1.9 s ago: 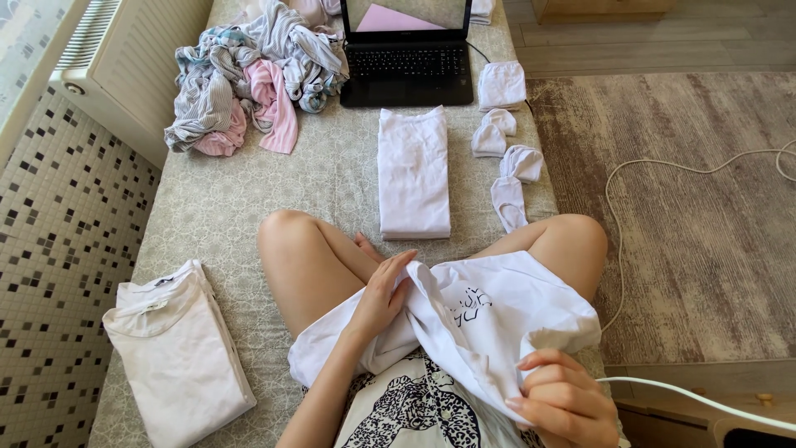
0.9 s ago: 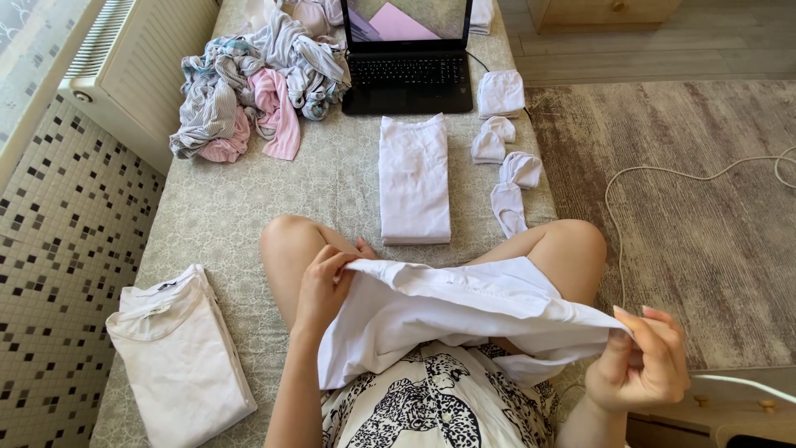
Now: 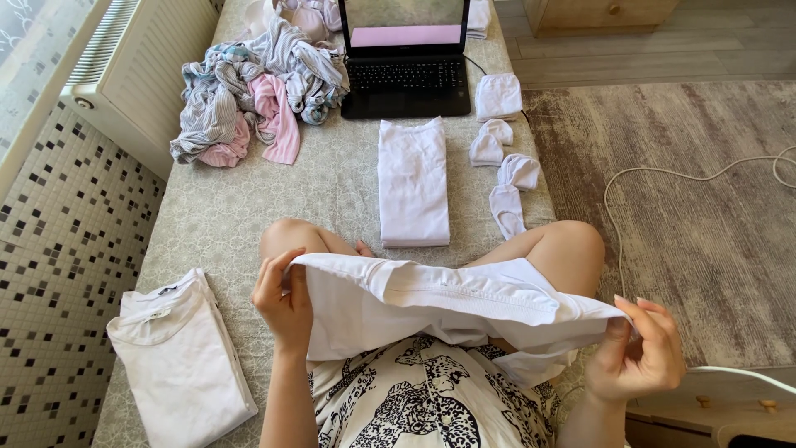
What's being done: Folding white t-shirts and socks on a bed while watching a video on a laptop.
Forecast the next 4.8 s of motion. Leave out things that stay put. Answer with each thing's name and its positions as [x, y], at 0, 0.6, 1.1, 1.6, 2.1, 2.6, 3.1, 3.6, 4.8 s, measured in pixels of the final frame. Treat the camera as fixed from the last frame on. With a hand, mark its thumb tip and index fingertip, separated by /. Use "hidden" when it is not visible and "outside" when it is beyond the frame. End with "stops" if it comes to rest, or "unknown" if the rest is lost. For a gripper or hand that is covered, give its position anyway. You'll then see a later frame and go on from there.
white t-shirt with black lettering: [448, 309] [447, 309] [447, 309] [444, 308] [430, 309] [429, 307] [431, 308] stops
left hand: [297, 258]/[299, 250] [294, 260]/[295, 252] [295, 260]/[296, 252] [298, 257]/[300, 249] [329, 275]/[321, 275] [331, 316]/[304, 334] [338, 328]/[305, 338] [335, 326]/[302, 337] [386, 290]/[382, 263]
right hand: [616, 313]/[620, 303] [610, 310]/[614, 301] [609, 306]/[611, 301] [597, 294]/[600, 291] [531, 280]/[528, 268] [508, 285]/[505, 275] [503, 294]/[500, 283] [503, 296]/[500, 285] [520, 306]/[518, 299]

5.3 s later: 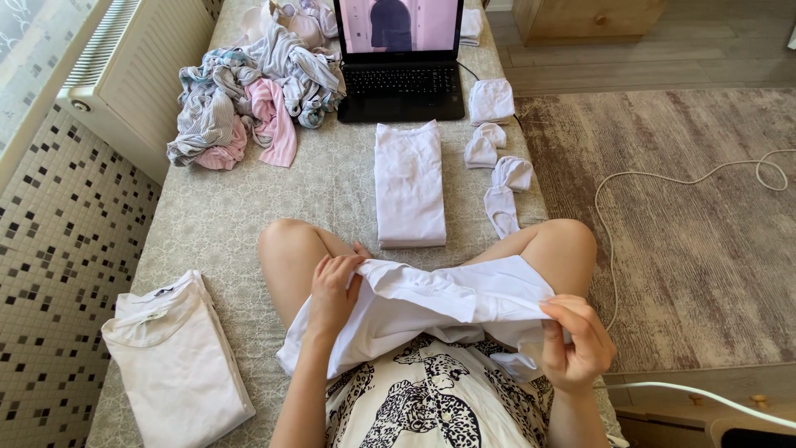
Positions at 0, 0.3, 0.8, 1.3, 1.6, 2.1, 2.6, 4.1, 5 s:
white t-shirt with black lettering: [429, 309] [430, 304] [434, 303] [474, 299] [425, 296] [413, 274] [436, 282] [424, 114] [463, 221]
left hand: [359, 273]/[361, 260] [327, 259]/[328, 253] [366, 286]/[366, 278] [435, 352]/[441, 337] [390, 291]/[389, 282] [385, 292]/[385, 269] [417, 317]/[432, 284] [240, 33]/[239, 22] [465, 236]/[474, 215]
right hand: [545, 308]/[546, 301] [553, 286]/[553, 278] [533, 283]/[530, 271] [453, 338]/[444, 326] [433, 347]/[434, 335] [402, 376]/[399, 311] [435, 329]/[430, 321] [635, 16]/[621, 1] [443, 303]/[456, 258]

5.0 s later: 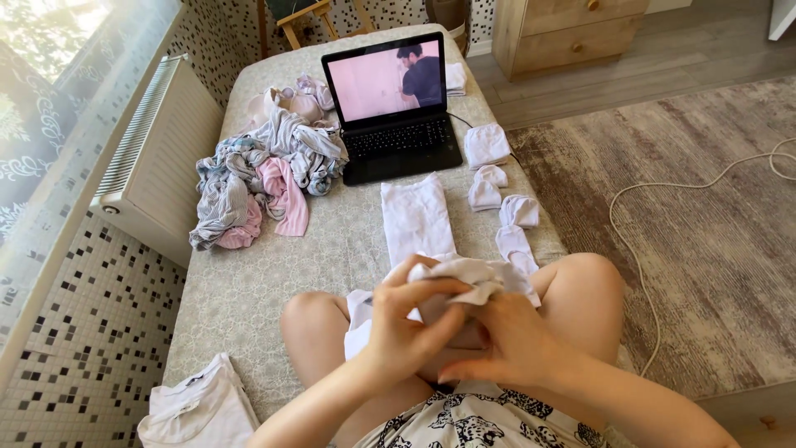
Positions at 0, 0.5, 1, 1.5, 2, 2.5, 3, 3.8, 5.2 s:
white t-shirt with black lettering: [454, 286] [431, 319] [422, 283] [429, 260] [409, 218] [372, 95] [389, 182] [406, 248] [410, 260]
left hand: [456, 306]/[461, 285] [295, 322]/[298, 302] [248, 308]/[233, 276] [272, 318]/[262, 292] unknown
right hand: [448, 371]/[454, 320] [590, 290]/[566, 268] [602, 248]/[583, 236] [591, 201]/[578, 188] [610, 140]/[605, 133] [584, 43]/[581, 43] [575, 161]/[566, 171] [502, 305]/[507, 295] [504, 246]/[513, 236]

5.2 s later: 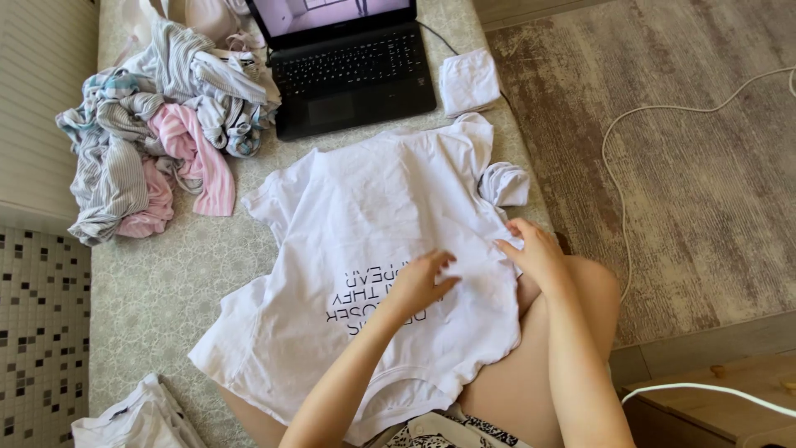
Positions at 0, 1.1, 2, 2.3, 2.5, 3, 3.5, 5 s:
white t-shirt with black lettering: [379, 261] [374, 245] [382, 244] [382, 254] [370, 250] [339, 237] [341, 247] [349, 243]
left hand: [456, 281]/[451, 262] [489, 151]/[471, 131] [453, 97]/[448, 107] [401, 102]/[408, 107] [360, 103]/[373, 102] [294, 122]/[306, 125] [359, 121]/[349, 106] [341, 199]/[323, 184]
right hand: [494, 242]/[507, 226] [486, 231]/[506, 223] [487, 226]/[477, 215] [471, 240]/[457, 223] [436, 259]/[421, 232] [347, 276]/[326, 240] [411, 271]/[416, 259] [420, 261]/[419, 263]

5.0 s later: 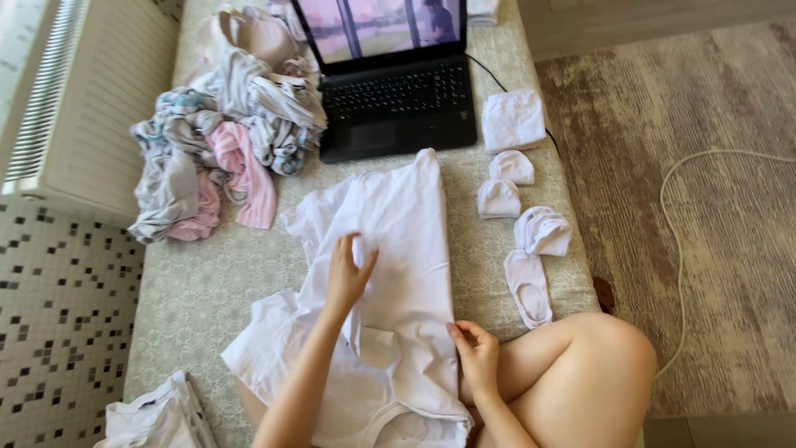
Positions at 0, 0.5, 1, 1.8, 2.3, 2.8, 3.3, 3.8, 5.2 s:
white t-shirt with black lettering: [379, 299] [366, 310] [370, 317] [369, 317] [368, 337] [366, 332] [367, 335] [367, 332] [367, 328]
left hand: [376, 253]/[359, 234] [376, 317]/[360, 303] [354, 313]/[345, 289] [350, 316]/[338, 300] [408, 400]/[398, 381] outside outside outside outside

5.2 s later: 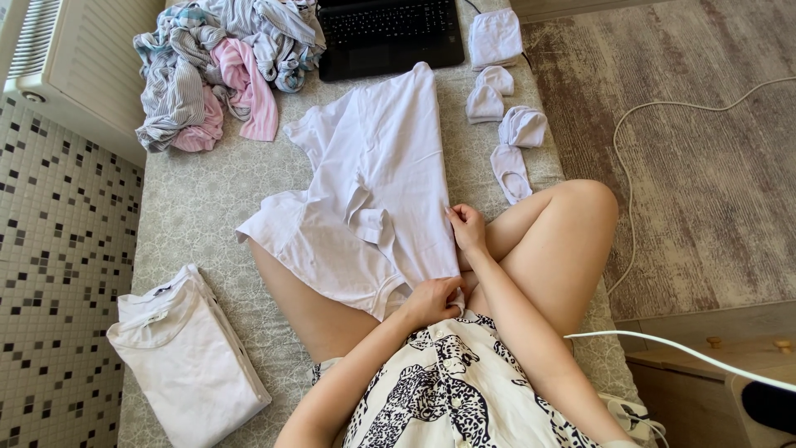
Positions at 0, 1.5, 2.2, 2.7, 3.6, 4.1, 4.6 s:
left hand: [457, 307]/[460, 291] [458, 305]/[461, 288] [459, 309]/[465, 293] [390, 246]/[387, 216] [334, 232]/[340, 221] [338, 230]/[339, 220] [332, 230]/[332, 221]

